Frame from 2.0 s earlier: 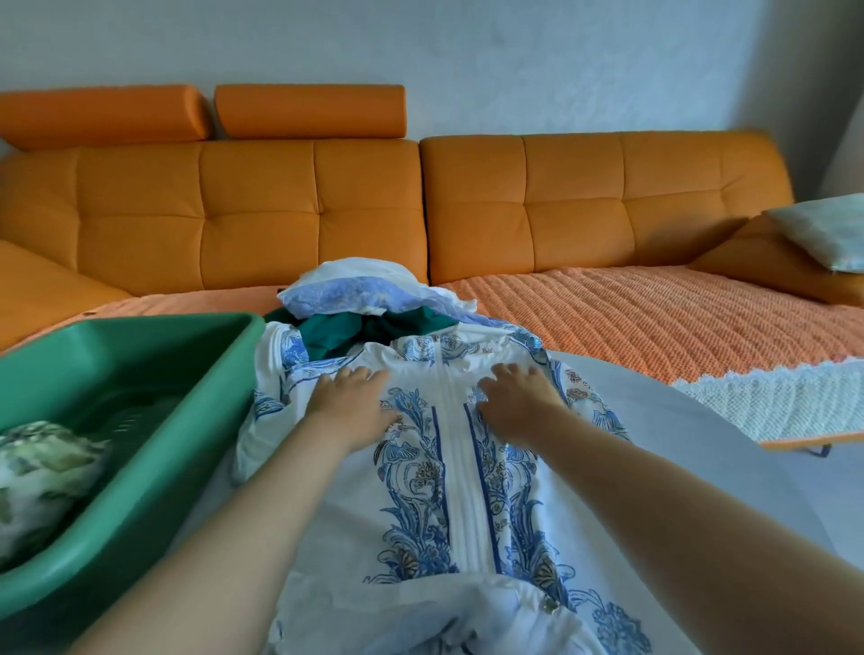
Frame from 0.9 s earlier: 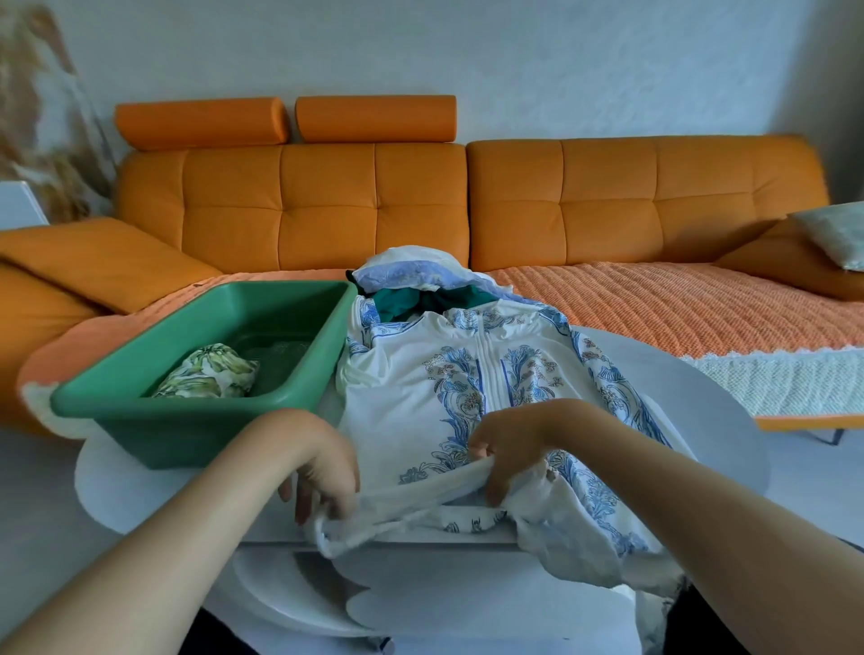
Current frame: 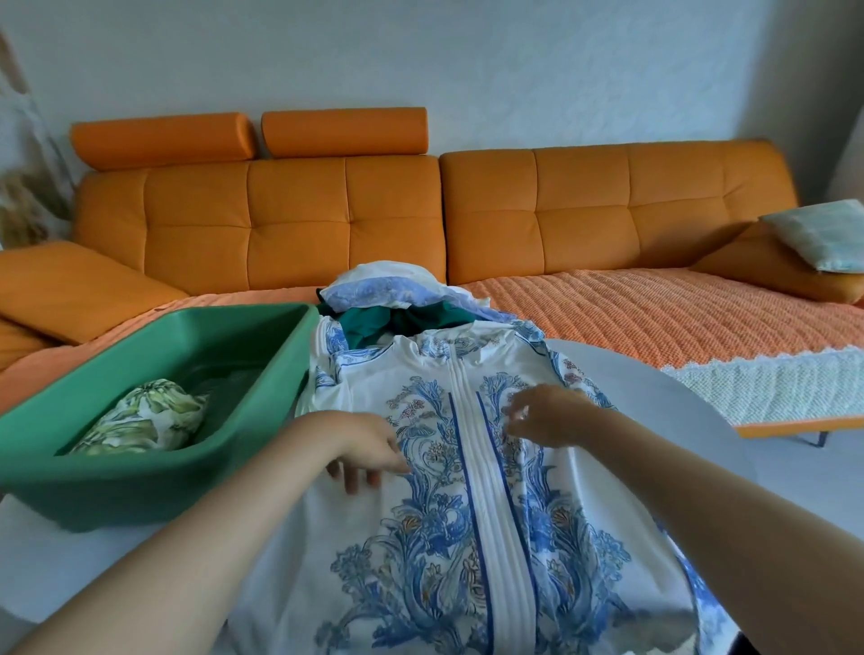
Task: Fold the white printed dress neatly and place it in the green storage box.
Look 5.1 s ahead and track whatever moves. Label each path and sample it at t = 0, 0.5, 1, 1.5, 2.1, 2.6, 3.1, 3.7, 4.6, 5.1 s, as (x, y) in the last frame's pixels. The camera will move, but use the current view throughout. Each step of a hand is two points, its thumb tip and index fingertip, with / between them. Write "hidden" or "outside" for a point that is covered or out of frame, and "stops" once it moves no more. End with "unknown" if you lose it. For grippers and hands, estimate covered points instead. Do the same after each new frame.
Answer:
white dress with blue print: (483, 493) (471, 451) (478, 438) (474, 435) (472, 433) (475, 442) (480, 457) (483, 476) (480, 471) (480, 468)
left hand: (412, 466)/(390, 468) (434, 349)/(439, 338) (425, 342)/(421, 360) (435, 365)/(432, 362) (405, 324)/(419, 316) (424, 378)/(426, 382) (429, 386)/(417, 388) (422, 412)/(455, 420) (447, 396)/(432, 369) (448, 328)/(442, 338)
right hand: (501, 422)/(508, 417) (493, 341)/(480, 331) (490, 331)/(486, 335) (472, 336)/(478, 358) (497, 324)/(485, 322) (481, 393)/(462, 353) (471, 358)/(462, 363) (466, 445)/(457, 447) (470, 368)/(466, 372) (484, 385)/(496, 386)

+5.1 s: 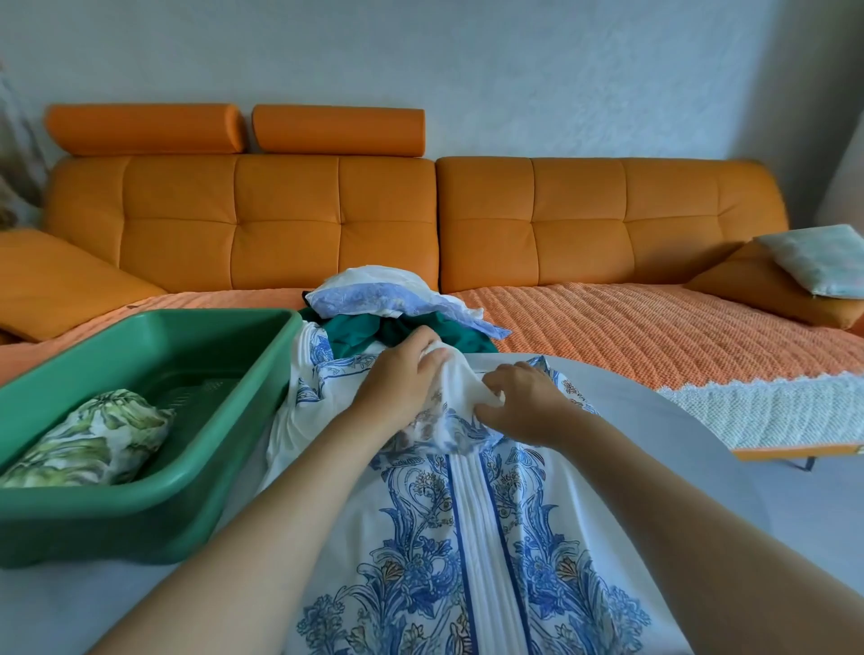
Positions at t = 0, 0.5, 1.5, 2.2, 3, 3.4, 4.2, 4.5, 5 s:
white dress with blue print: (473, 500) (471, 498) (473, 510) (464, 495) (458, 461) (459, 461) (457, 459) (458, 461) (463, 460)
left hand: (443, 345)/(436, 356) (371, 372)/(396, 368) (361, 456)/(390, 453) (371, 385)/(393, 385) (378, 349)/(389, 333) (395, 384)/(373, 388) (373, 374)/(393, 364) (392, 370)/(398, 361) (453, 392)/(435, 367)
right hand: (480, 408)/(493, 409) (505, 403)/(507, 412) (451, 476)/(439, 469) (484, 377)/(474, 379) (499, 338)/(497, 336) (474, 364)/(465, 355) (427, 425)/(416, 412) (424, 380)/(424, 370) (457, 400)/(470, 369)

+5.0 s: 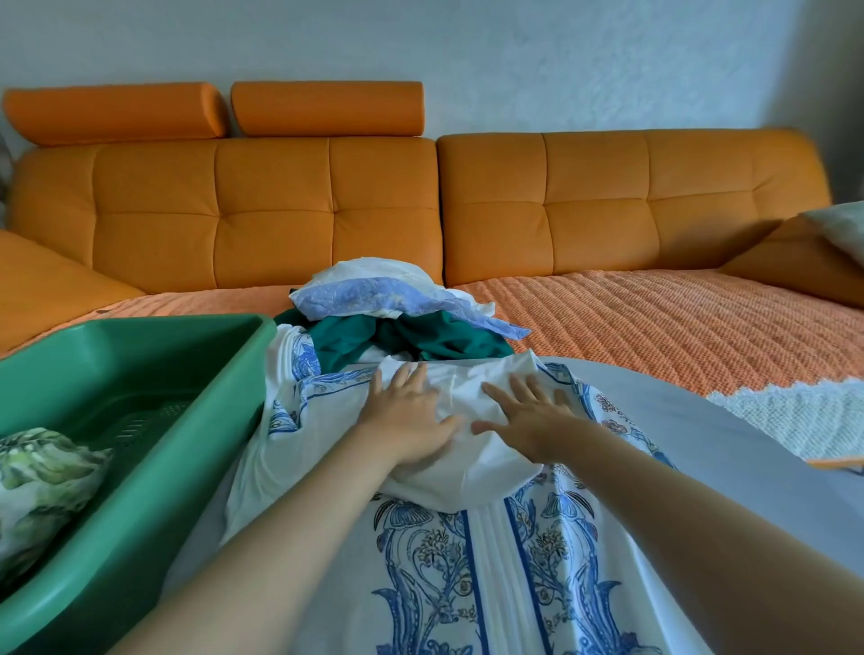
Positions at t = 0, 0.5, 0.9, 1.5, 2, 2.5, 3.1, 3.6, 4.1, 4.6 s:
white dress with blue print: (483, 506) (488, 508) (508, 513) (510, 512) (464, 502) (466, 523) (512, 534) (517, 541) (526, 560) (525, 565)
green plastic storage box: (105, 462) (105, 462) (105, 462) (105, 462) (69, 473) (52, 473) stops
left hand: (466, 414)/(442, 381) (550, 479)/(515, 405) (595, 477)/(551, 404) (372, 373)/(379, 351) (234, 389)/(233, 349) (223, 380)/(246, 342) (328, 457)/(342, 427) (375, 451)/(341, 430) (479, 421)/(498, 401) (417, 531)/(425, 497)
right hand: (471, 422)/(485, 380) (534, 416)/(548, 399) (554, 423)/(562, 385) (418, 392)/(411, 376) (231, 458)/(269, 422) (324, 396)/(333, 410) (397, 454)/(392, 439) (420, 514)/(431, 506) (482, 373)/(494, 381) (550, 466)/(490, 417)

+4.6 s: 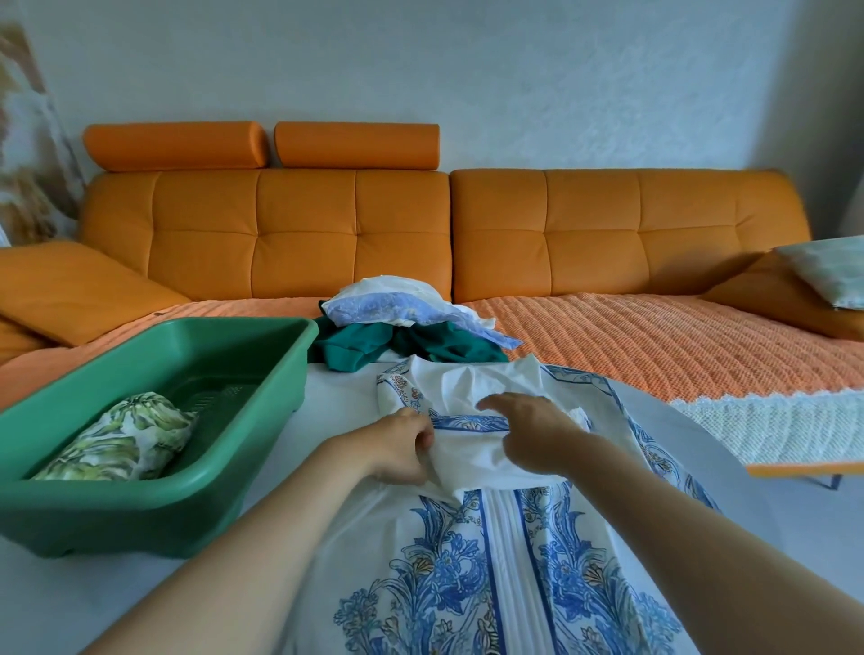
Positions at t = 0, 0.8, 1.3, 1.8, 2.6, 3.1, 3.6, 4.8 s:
white dress with blue print: (499, 506) (500, 507) (505, 496) (494, 491) (498, 505) (496, 498) (495, 497) (488, 492)
left hand: (421, 476)/(428, 452) (364, 408)/(393, 408) (365, 392)/(372, 391) (390, 386)/(400, 391) (394, 456)/(371, 411) (467, 433)/(456, 393) (467, 457)/(449, 410) (542, 446)/(524, 406)
right hand: (520, 433)/(478, 398) (445, 425)/(436, 402) (446, 425)/(446, 420) (437, 406)/(427, 376) (524, 427)/(512, 395) (584, 406)/(568, 406) (589, 403)/(586, 419) (558, 420)/(559, 399)

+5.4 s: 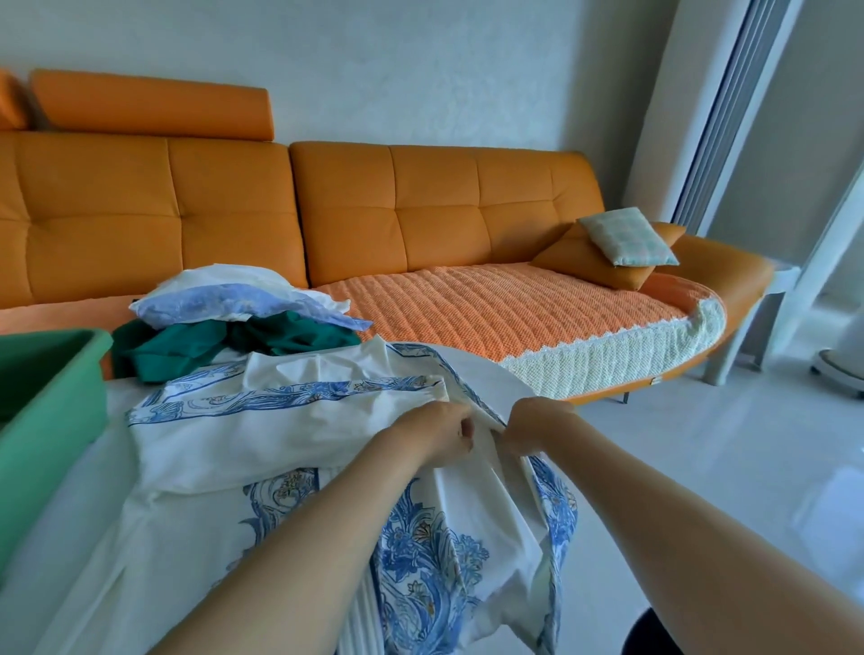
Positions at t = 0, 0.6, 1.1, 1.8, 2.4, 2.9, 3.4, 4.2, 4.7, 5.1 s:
white dress with blue print: (337, 486) (339, 477) (336, 476) (330, 481) (330, 464) (331, 470) (328, 491) (332, 488) (337, 486) (336, 480)
left hand: (468, 436)/(467, 437) (391, 378)/(397, 384) (340, 407)/(357, 392) (305, 331)/(305, 353) (252, 413)/(252, 398) (171, 417)/(170, 418) (167, 402)/(199, 373) (171, 445)/(196, 422) (247, 448)/(223, 434) (405, 350)/(403, 358)
right hand: (510, 437)/(526, 440) (385, 341)/(394, 356) (386, 416)/(394, 413) (299, 356)/(286, 360) (331, 383)/(313, 389) (340, 395)/(323, 370) (302, 448)/(299, 432) (371, 431)/(342, 407) (385, 413)/(377, 408) (450, 416)/(453, 407)

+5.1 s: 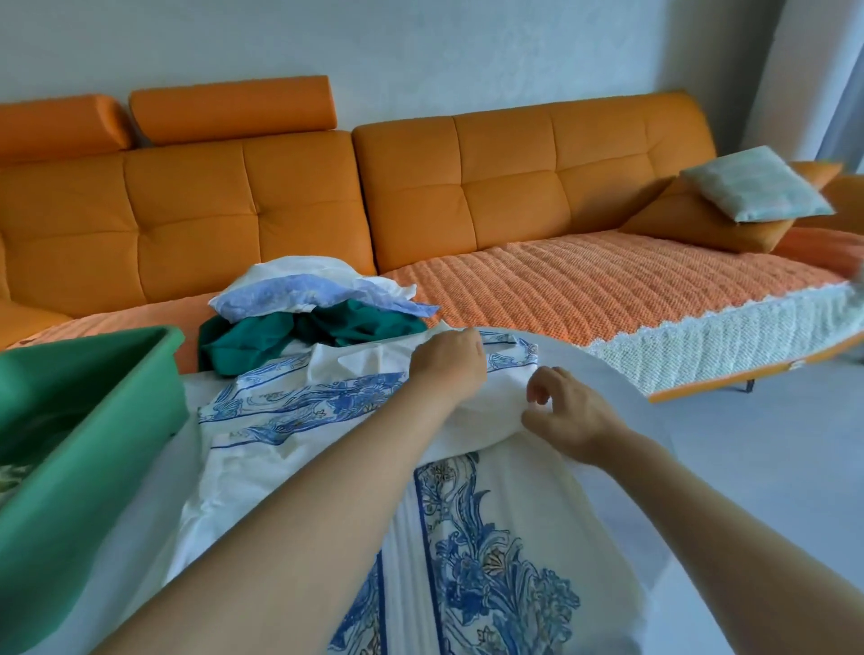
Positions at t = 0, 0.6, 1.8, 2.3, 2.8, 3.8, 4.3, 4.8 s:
white dress with blue print: (398, 486) (392, 464) (403, 481) (399, 479) (397, 496) (405, 471) (441, 460) (421, 462)
left hand: (471, 340)/(469, 348) (489, 330)/(501, 332) (318, 419)/(314, 391) (314, 435)/(309, 400) (210, 452)/(199, 451) (253, 405)/(257, 360) (423, 376)/(396, 351) (356, 384)/(349, 358)
right hand: (527, 417)/(531, 406) (553, 428)/(564, 418) (410, 417)/(414, 381) (383, 420)/(392, 384) (323, 434)/(322, 403) (288, 428)/(302, 392) (432, 365)/(423, 333) (428, 381)/(417, 340)

